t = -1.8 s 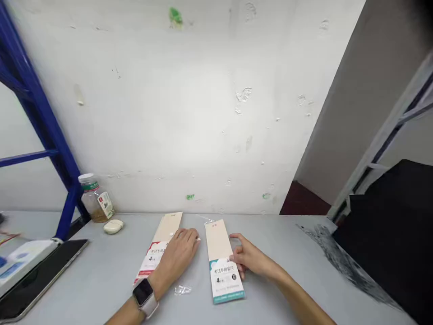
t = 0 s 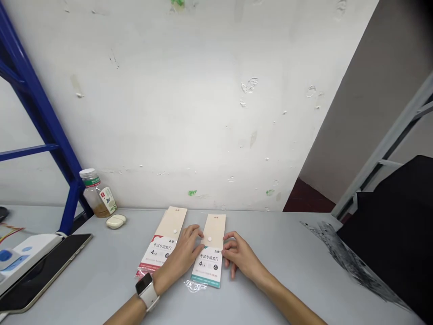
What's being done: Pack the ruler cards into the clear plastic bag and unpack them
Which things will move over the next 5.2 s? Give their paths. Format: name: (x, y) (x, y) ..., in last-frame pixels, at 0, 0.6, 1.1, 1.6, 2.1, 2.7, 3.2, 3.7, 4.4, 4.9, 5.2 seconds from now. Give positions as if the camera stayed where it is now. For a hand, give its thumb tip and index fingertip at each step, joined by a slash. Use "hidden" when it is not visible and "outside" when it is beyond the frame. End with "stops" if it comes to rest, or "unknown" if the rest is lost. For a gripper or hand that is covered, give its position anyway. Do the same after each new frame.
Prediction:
teal ruler card: (210, 250) (210, 245) (174, 232) (169, 237) (209, 242) (214, 237) stops
red ruler card: (163, 241) (163, 241) (163, 241) (163, 241) (196, 277) (214, 270) hidden hidden hidden hidden hidden
clear plastic bag: (205, 254) (209, 248) (174, 235) (170, 240) (210, 245) (214, 240) stops
left hand: (200, 244)/(203, 240) (206, 241)/(206, 229) (170, 218)/(173, 220) (164, 224)/(164, 225) (202, 245)/(204, 239) (218, 278)/(214, 236) (219, 263)/(214, 237) (205, 242)/(207, 235) (200, 239)/(198, 219) (199, 240)/(200, 218) (199, 240)/(203, 222)
right hand: (219, 250)/(223, 242) (221, 249)/(221, 239) (224, 248)/(221, 241) (224, 246)/(222, 242) (232, 232)/(230, 229) (233, 228)/(232, 219) (235, 226)/(231, 220) (228, 230)/(225, 217) (227, 244)/(225, 219) stops

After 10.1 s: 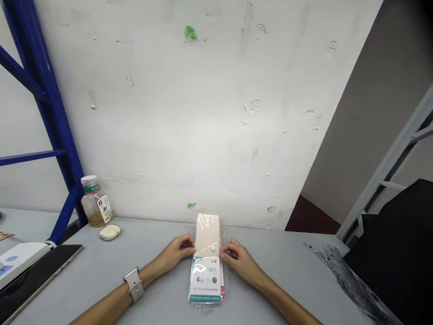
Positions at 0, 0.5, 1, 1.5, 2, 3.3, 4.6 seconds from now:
teal ruler card: (206, 257) (207, 260) (214, 262) (211, 268) (212, 267) (256, 293) (256, 293)
red ruler card: hidden hidden hidden hidden hidden (210, 258) (236, 253)
clear plastic bag: (207, 260) (208, 263) (211, 264) (204, 270) (197, 269) (172, 267) (172, 267)
clear plastic bag: hidden hidden hidden hidden hidden (209, 262) (183, 261)
left hand: (198, 249)/(195, 250) (199, 251)/(195, 252) (200, 253)/(195, 259) (197, 254)/(194, 249) (196, 246)/(194, 248) (199, 256)/(204, 249) (185, 232)/(186, 232)
right hand: (219, 253)/(219, 259) (220, 254)/(220, 262) (222, 256)/(224, 264) (224, 257)/(226, 266) (222, 256)/(229, 266) (220, 256)/(224, 261) (242, 248)/(252, 254)

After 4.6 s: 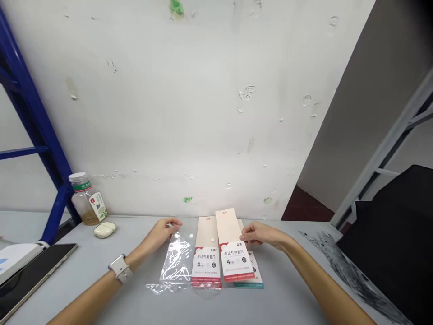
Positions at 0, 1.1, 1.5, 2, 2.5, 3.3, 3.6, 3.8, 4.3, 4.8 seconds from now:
red ruler card: (232, 245) (241, 251) (243, 252) (243, 252) (243, 252) (243, 252) (243, 252) (243, 252) hidden hidden
red ruler card: (206, 252) (206, 252) (206, 252) (207, 249) (208, 249) (207, 245) (214, 246) (219, 244) (243, 248) (244, 250)
clear plastic bag: (179, 255) (168, 257) (169, 259) (169, 259) (169, 259) (169, 259) (169, 259) (169, 259) hidden hidden
clear plastic bag: (206, 255) (206, 255) (206, 255) (207, 253) (207, 252) (202, 248) (200, 249) (195, 247) (169, 252) (170, 255)
left hand: (180, 227)/(182, 227) (179, 237)/(175, 236) (182, 240)/(179, 234) (196, 258)/(200, 246) (197, 259)/(201, 247) (198, 237)/(197, 232) (193, 242)/(191, 210) (189, 240)/(187, 207) (167, 240)/(173, 226) (173, 241)/(174, 234)
right hand: (238, 239)/(248, 245) (242, 235)/(251, 238) (220, 250)/(223, 257) (219, 249)/(219, 251) (221, 247)/(221, 250) (221, 244)/(223, 250) (221, 240)/(227, 247) (225, 238)/(234, 245) (247, 239)/(255, 250) (250, 240)/(260, 249)

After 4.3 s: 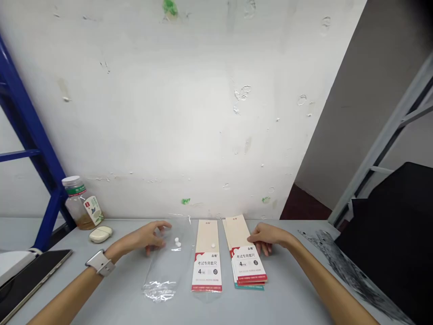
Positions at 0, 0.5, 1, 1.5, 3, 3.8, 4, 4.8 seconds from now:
red ruler card: (207, 255) (207, 255) (207, 255) (207, 253) (213, 245) (250, 239) (250, 253) (235, 252)
clear plastic bag: (207, 258) (207, 258) (207, 258) (207, 255) (195, 248) (172, 259) (172, 260) (197, 259)
left hand: (166, 243)/(172, 228) (172, 243)/(173, 236) (177, 244)/(179, 242) (196, 267)/(198, 263) (190, 242)/(185, 239) (168, 244)/(167, 241) (171, 238)/(165, 240) (189, 244)/(188, 239)
right hand: (248, 240)/(255, 250) (250, 240)/(260, 249) (226, 248)/(226, 258) (220, 253)/(219, 252) (222, 247)/(227, 252) (260, 235)/(263, 239) (257, 246)/(267, 251) (240, 239)/(240, 239)

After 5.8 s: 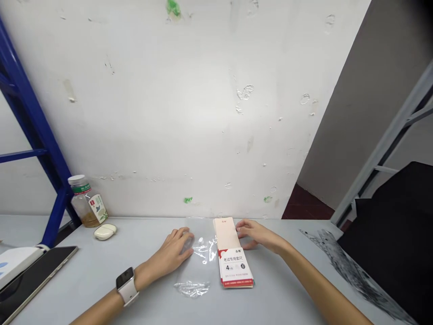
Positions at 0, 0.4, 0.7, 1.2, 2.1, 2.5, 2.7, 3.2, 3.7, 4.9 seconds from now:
left hand: (192, 248)/(196, 242) (201, 255)/(203, 237) (204, 268)/(207, 243) (212, 291)/(211, 255) (194, 263)/(190, 236) unknown
right hand: (236, 229)/(235, 232) (235, 293)/(222, 244) (235, 292)/(220, 251) (231, 290)/(220, 257) (229, 271)/(226, 240) (228, 271)/(225, 243) unknown

